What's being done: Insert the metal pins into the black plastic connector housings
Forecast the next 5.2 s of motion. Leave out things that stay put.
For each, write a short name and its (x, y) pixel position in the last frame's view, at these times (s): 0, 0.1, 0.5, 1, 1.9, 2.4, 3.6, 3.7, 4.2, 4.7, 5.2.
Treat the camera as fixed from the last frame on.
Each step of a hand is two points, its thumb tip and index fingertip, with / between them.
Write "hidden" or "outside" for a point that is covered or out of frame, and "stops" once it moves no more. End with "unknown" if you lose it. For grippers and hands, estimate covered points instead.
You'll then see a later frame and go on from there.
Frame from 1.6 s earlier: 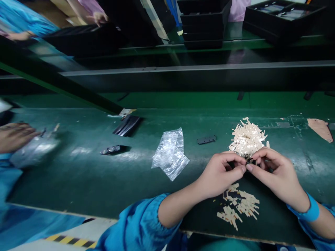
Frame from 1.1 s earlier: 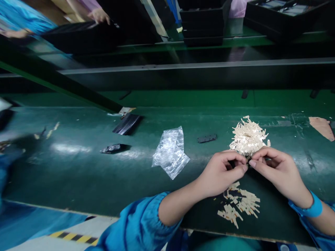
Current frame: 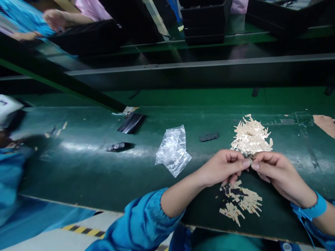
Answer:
black plastic housing: hidden hidden (224, 150) (238, 153) (240, 154) (244, 159) stops
left hand: (252, 161)/(243, 171) (242, 154)/(235, 159) (226, 154)/(222, 155) (241, 162)/(245, 144) (244, 163)/(246, 146) (245, 171)/(250, 149) (248, 175)/(252, 150) (247, 174)/(252, 150) (246, 172)/(252, 150) stops
right hand: (250, 165)/(252, 170) (252, 160)/(253, 166) (253, 158)/(254, 162) (252, 157)/(252, 160) (249, 157)/(250, 159) (249, 156)/(250, 160) (250, 156)/(250, 160) (249, 156)/(250, 160) stops

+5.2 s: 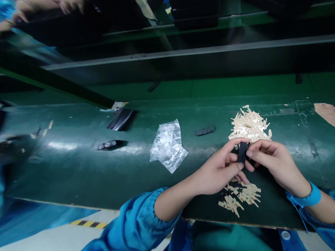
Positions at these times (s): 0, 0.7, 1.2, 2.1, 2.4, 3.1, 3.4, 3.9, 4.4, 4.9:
black plastic housing: (242, 153) (244, 152) (247, 151) (245, 159) (245, 159) (248, 168) (242, 169) (259, 87) hidden hidden
thin black flex contact strip: hidden hidden hidden hidden hidden hidden hidden hidden (234, 174) (239, 164)
left hand: (244, 164)/(250, 142) (246, 165)/(251, 142) (246, 159)/(248, 139) (243, 158)/(247, 158) (245, 159)/(248, 159) (246, 166)/(250, 168) (240, 165)/(243, 162) (230, 149)/(231, 146) (237, 181)/(232, 176) (241, 175)/(237, 165)
right hand: (247, 152)/(249, 156) (244, 156)/(249, 163) (247, 152)/(254, 165) (256, 154)/(262, 150) (259, 151)/(263, 154) (253, 165)/(258, 165) (243, 177)/(250, 174) (264, 116)/(271, 104) (245, 173)/(247, 178) (245, 165)/(245, 171)

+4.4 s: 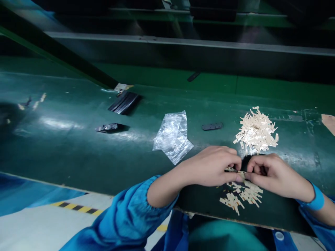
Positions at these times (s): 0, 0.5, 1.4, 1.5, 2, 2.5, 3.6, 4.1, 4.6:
thin black flex contact strip: (238, 172) (245, 163) (251, 162) (252, 160) (255, 151) (253, 155) (254, 161) (251, 152) (254, 157)
left hand: (242, 180)/(236, 174) (246, 174)/(242, 164) (257, 154)/(251, 162) (255, 150)/(251, 158) (250, 154)/(257, 154) (241, 145)/(245, 145) (253, 164)/(253, 160) (248, 155)/(250, 156) (249, 161)/(255, 162)
right hand: (249, 173)/(251, 178) (251, 165)/(250, 171) (254, 166)/(252, 173) (252, 165)/(251, 170) (256, 156)/(252, 161) (256, 159)/(255, 166) (256, 161)/(259, 171) (256, 156)/(255, 159) (259, 157)/(255, 164)

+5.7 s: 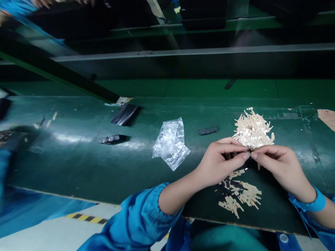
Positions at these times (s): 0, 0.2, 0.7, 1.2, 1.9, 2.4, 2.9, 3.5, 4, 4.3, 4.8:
black plastic housing: (208, 130) (208, 130) (208, 130) (208, 130) (208, 130) (208, 130) (206, 128) (241, 148) (245, 153) stops
thin black flex contact strip: (250, 151) (248, 149) (248, 157) (248, 156) (252, 157) (252, 158) (251, 159) (251, 153) (249, 154) stops
left hand: (249, 156)/(251, 154) (246, 155)/(248, 157) (245, 160)/(248, 162) (246, 160)/(249, 162) (252, 156)/(249, 159) (252, 154)/(243, 162) (210, 131)/(206, 134) (242, 157)/(247, 143) (243, 165)/(250, 141) stops
right hand: (250, 156)/(250, 163) (248, 155)/(249, 157) (251, 157)/(251, 160) (250, 157)/(251, 158) (249, 160)/(251, 161) (250, 160)/(252, 163) (251, 157)/(252, 160) (252, 150)/(252, 151) (251, 152)/(252, 153) stops

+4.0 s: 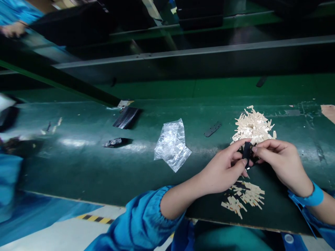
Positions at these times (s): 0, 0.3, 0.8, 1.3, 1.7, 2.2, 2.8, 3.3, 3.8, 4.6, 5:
left hand: (245, 165)/(251, 140) (245, 164)/(252, 140) (245, 164)/(253, 139) (245, 164)/(252, 140) (246, 164)/(252, 140) (245, 164)/(253, 140) (246, 162)/(250, 138) (246, 164)/(252, 140) (247, 165)/(253, 141) (247, 164)/(253, 140) (248, 156)/(251, 141)
right hand: (253, 151)/(254, 153) (252, 151)/(253, 153) (251, 151)/(253, 154) (251, 151)/(254, 154) (250, 151)/(253, 154) (251, 151)/(254, 154) (251, 152)/(252, 154) (251, 153)/(254, 160) (250, 153)/(255, 161) (248, 156)/(256, 159) (249, 153)/(255, 162)

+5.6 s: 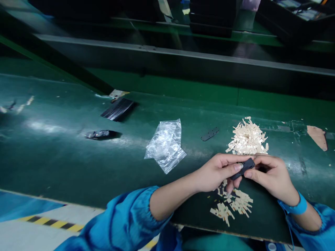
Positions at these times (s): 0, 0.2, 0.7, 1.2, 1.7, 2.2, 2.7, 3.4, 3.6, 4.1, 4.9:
black plastic housing: (242, 169) (241, 166) (244, 170) (246, 171) (254, 178) (267, 130) (276, 97) (276, 97) (276, 97) (276, 97) hidden
thin black flex contact strip: hidden hidden hidden hidden hidden (241, 174) (243, 174) (244, 172) (243, 174) (245, 163) (244, 166)
left hand: (245, 168)/(253, 157) (243, 164)/(250, 158) (247, 171)/(255, 165) (245, 170)/(254, 164) (244, 178)/(247, 168) (237, 168)/(237, 168) (238, 182)/(235, 172) (243, 168)/(239, 175) (245, 170)/(242, 172) (238, 166)/(246, 168) (239, 169)/(246, 165)
right hand: (244, 171)/(250, 174) (253, 167)/(257, 162) (256, 158)/(259, 163) (256, 166)/(259, 168) (247, 178)/(252, 183) (253, 159)/(251, 159) (250, 176)/(250, 177) (247, 175)/(248, 183) (243, 179)/(246, 188) (246, 168)/(244, 176) (248, 170)/(248, 178)

